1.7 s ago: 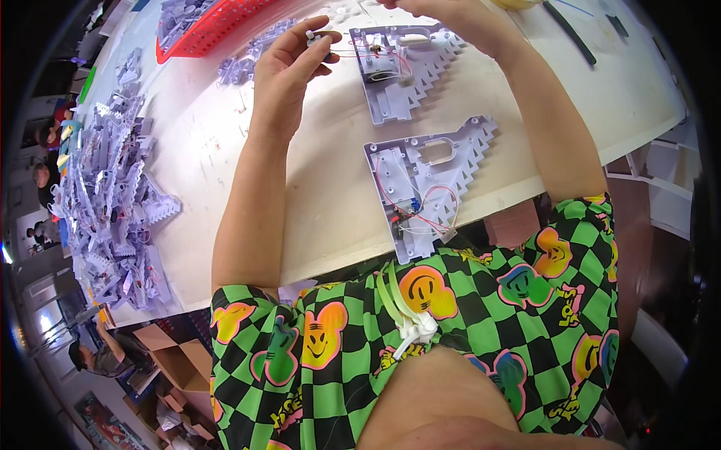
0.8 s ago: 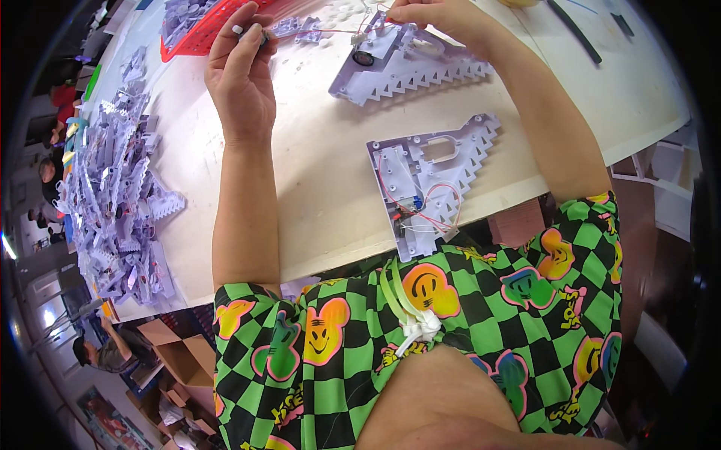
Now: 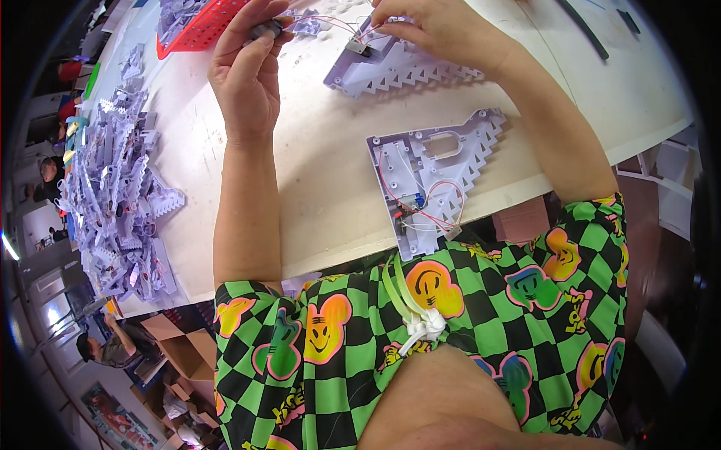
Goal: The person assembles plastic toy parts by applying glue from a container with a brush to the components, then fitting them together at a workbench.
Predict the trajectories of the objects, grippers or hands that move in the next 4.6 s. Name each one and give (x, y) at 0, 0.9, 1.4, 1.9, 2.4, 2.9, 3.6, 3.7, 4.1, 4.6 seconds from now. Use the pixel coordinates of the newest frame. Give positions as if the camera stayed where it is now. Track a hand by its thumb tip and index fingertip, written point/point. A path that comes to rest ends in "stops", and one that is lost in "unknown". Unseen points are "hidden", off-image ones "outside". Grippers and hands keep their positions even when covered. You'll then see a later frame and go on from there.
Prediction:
lavender toy shell with speaker: (389, 65) (390, 62) (387, 66) (387, 66) (407, 55) (377, 76) stops
small gray motor with blue cap: (266, 29) (297, 31) (312, 34) (350, 27) outside (355, 26) (347, 82) (348, 83) (342, 87) (345, 92)
left hand: (255, 37)/(254, 1) (295, 38)/(289, 2) (324, 42)/(319, 19) (347, 36)/(343, 17) (362, 54)/(358, 27) (334, 33)/(342, 11) (320, 83)/(346, 65) (320, 85)/(346, 67) (316, 89)/(342, 67) (327, 89)/(342, 71)
right hand: (384, 32)/(381, 24) (414, 39)/(395, 39) (377, 25)/(365, 22) (363, 33)/(353, 36) (427, 5)/outside (371, 30)/(360, 11) (364, 62)/(356, 57) (362, 57)/(353, 51) (362, 60)/(360, 56) (362, 84)/(355, 71)

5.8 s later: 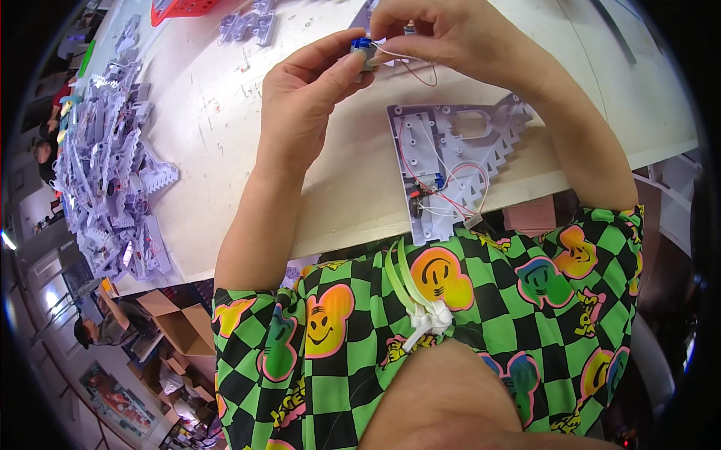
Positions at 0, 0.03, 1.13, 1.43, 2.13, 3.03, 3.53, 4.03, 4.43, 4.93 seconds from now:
small gray motor with blue cap: (362, 54) (362, 54) (354, 51) (362, 53) (374, 69) (378, 78) (376, 78) (373, 79) (372, 75) (373, 72)
left hand: (356, 57)/(359, 36) (356, 58)/(360, 36) (328, 55)/(358, 36) (335, 58)/(361, 39) (344, 58)/(380, 50) (344, 63)/(382, 60) (342, 66)/(380, 58) (339, 71)/(380, 62) (336, 72)/(375, 58) (341, 64)/(372, 52)
right hand: (388, 51)/(378, 35) (388, 50)/(378, 36) (400, 37)/(376, 32) (408, 28)/(375, 24) (401, 53)/(385, 42) (394, 35)/(399, 40) (399, 57)/(398, 58) (416, 46)/(389, 58) (395, 48)/(380, 51) (399, 57)/(388, 51)

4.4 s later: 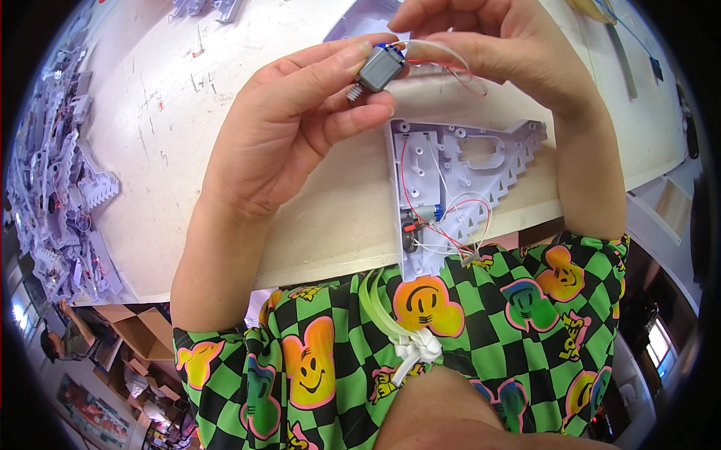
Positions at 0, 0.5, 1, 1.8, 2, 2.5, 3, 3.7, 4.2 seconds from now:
left hand: (339, 58)/(382, 44) (346, 48)/(380, 36) (349, 39)/(381, 29) (338, 41)/(374, 31) (345, 46)/(376, 36) (351, 48)/(386, 42) (357, 50)/(393, 43) (349, 40)/(386, 29) (363, 51)/(382, 21)
right hand: (431, 42)/(401, 39) (425, 51)/(411, 40) (422, 44)/(409, 39) (424, 17)/(411, 25) (419, 46)/(414, 46) (447, 21)/(426, 38) (418, 59)/(415, 56) (428, 61)/(425, 57) (424, 42)/(409, 28)

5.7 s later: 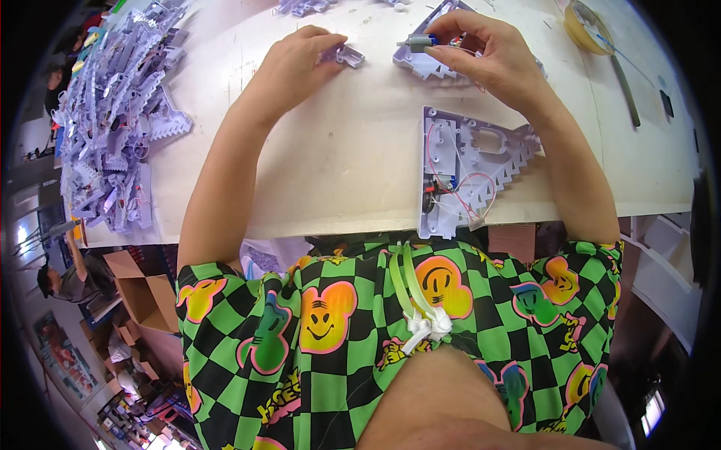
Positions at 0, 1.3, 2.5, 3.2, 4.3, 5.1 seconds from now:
small gray motor with blue cap: (419, 43) (374, 69) (378, 84) stops
small lavender motor bracket: (347, 55) (374, 68) (321, 123) stops
left hand: (336, 66)/(345, 40) (378, 87)/(373, 53) (393, 7)/outside (463, 4)/(469, 2) (473, 0)/outside outside
right hand: (432, 53)/(428, 38) (401, 63)/(405, 50) (548, 2)/outside (502, 15)/(502, 10) (502, 11)/(501, 8) outside/(507, 1)

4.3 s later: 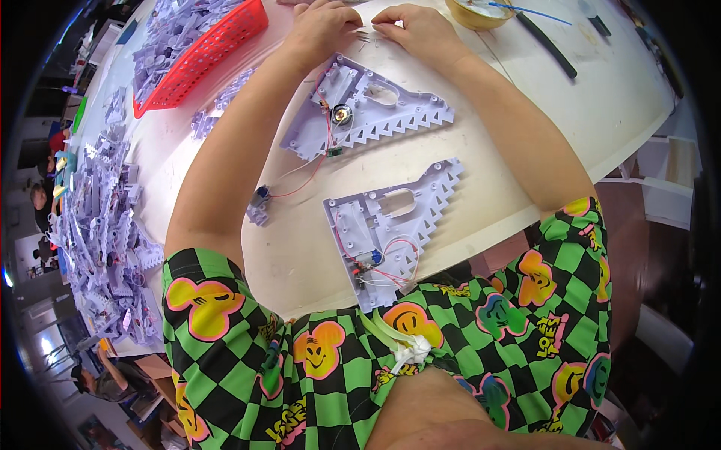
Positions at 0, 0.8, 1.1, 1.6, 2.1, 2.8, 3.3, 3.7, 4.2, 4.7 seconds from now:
small lavender motor bracket: (257, 213) (257, 213) (257, 213) (257, 213) (257, 213) (257, 213) (257, 213) (257, 213) (257, 213) (322, 112)
small white plastic gear: hidden hidden hidden hidden hidden hidden hidden hidden (298, 102) (313, 119)
left hand: (352, 30)/(353, 28) (323, 43)/(320, 33) (339, 44)/(336, 36) (248, 28)/(261, 28) (227, 114)/(241, 105) (214, 87)/(230, 81) (221, 83)/(235, 76) (246, 89)/(259, 83) (283, 107)/(278, 80) (315, 147)/(282, 109)
right hand: (381, 28)/(380, 24) (376, 12)/(382, 14) (375, 18)/(381, 19) (389, 2)/(392, 7) (294, 141)/(295, 132) (302, 126)/(299, 118) (313, 126)/(306, 123) (300, 112)/(288, 102) (299, 113)/(300, 99) (322, 117)/(315, 108)

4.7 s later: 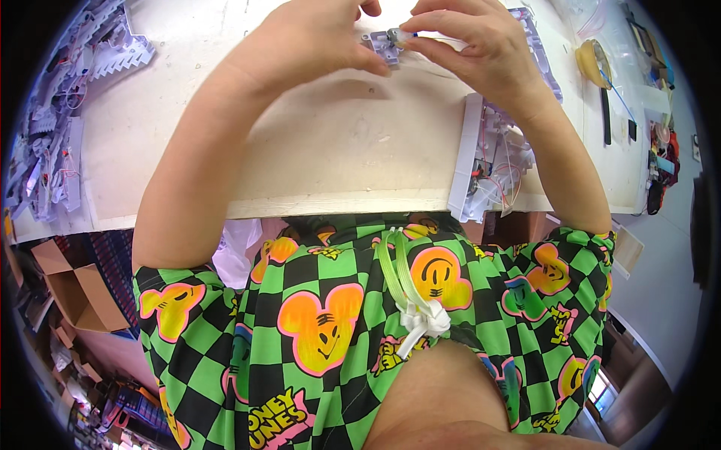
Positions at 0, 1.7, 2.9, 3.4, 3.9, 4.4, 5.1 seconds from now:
lavender toy shell with speaker: (535, 54) (449, 30) (529, 53) stops
lavender toy shell with wiring: (489, 157) (489, 157) (396, 94) (398, 103) (405, 113) (402, 120) (402, 118)
small gray motor with blue cap: (399, 37) outside hidden hidden hidden hidden hidden
small lavender motor bracket: (383, 48) (315, 10) hidden hidden hidden hidden hidden
left hand: (382, 65)/(365, 15) (329, 20)/outside (361, 111)/(333, 42) (376, 121)/(352, 58) (378, 126)/(355, 66) (377, 128)/(355, 70) (372, 125)/(352, 70)
right hand: (415, 42)/(418, 30) (481, 53)/(491, 31) (389, 48)/(369, 40) (405, 67)/(395, 55) (409, 77)/(411, 69) (399, 80)/(401, 73) (399, 74)/(405, 74)

